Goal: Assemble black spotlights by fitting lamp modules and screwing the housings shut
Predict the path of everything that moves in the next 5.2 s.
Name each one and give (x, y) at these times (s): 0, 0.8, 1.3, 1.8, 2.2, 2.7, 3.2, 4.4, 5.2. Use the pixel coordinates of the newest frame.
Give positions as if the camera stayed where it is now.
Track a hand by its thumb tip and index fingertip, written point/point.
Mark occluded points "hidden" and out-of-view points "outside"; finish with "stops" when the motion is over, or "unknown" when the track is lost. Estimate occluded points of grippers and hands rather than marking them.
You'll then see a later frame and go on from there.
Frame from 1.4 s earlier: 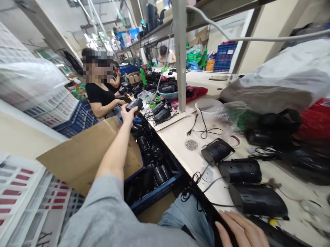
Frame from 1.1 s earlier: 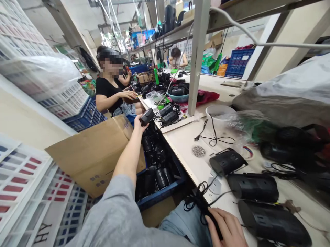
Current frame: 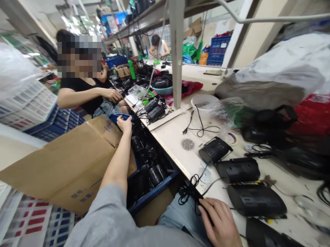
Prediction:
bunch of black corded spotlights: (241, 176) (241, 176) (241, 176) (241, 186) (246, 189) (249, 192) (243, 187) (239, 186) (244, 182)
left hand: (133, 115)/(127, 113) (218, 164)/(207, 141) (199, 183)/(189, 169) (190, 195)/(190, 187) (180, 200)/(179, 202) (183, 219)/(176, 213) (205, 232)/(192, 220) (144, 127)/(140, 125) outside/(220, 245)
right hand: (202, 208)/(197, 201) outside outside/(297, 237) outside/(294, 231) outside/(273, 227) unknown

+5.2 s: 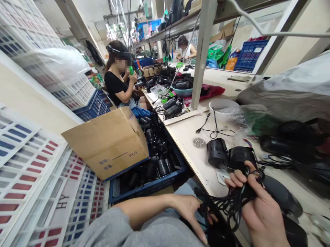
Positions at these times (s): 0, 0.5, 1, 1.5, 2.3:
bunch of black corded spotlights: (250, 182) (253, 187) (248, 183) (246, 179) (190, 169)
left hand: outside/(215, 229) (219, 246)/(224, 226) (210, 221)/(221, 190) (201, 221)/(231, 201) (168, 215)/(181, 202)
right hand: (248, 171)/(245, 164) (259, 166)/(256, 158) (262, 157)/(264, 147) (260, 161)/(261, 146) (173, 151)/(174, 142)

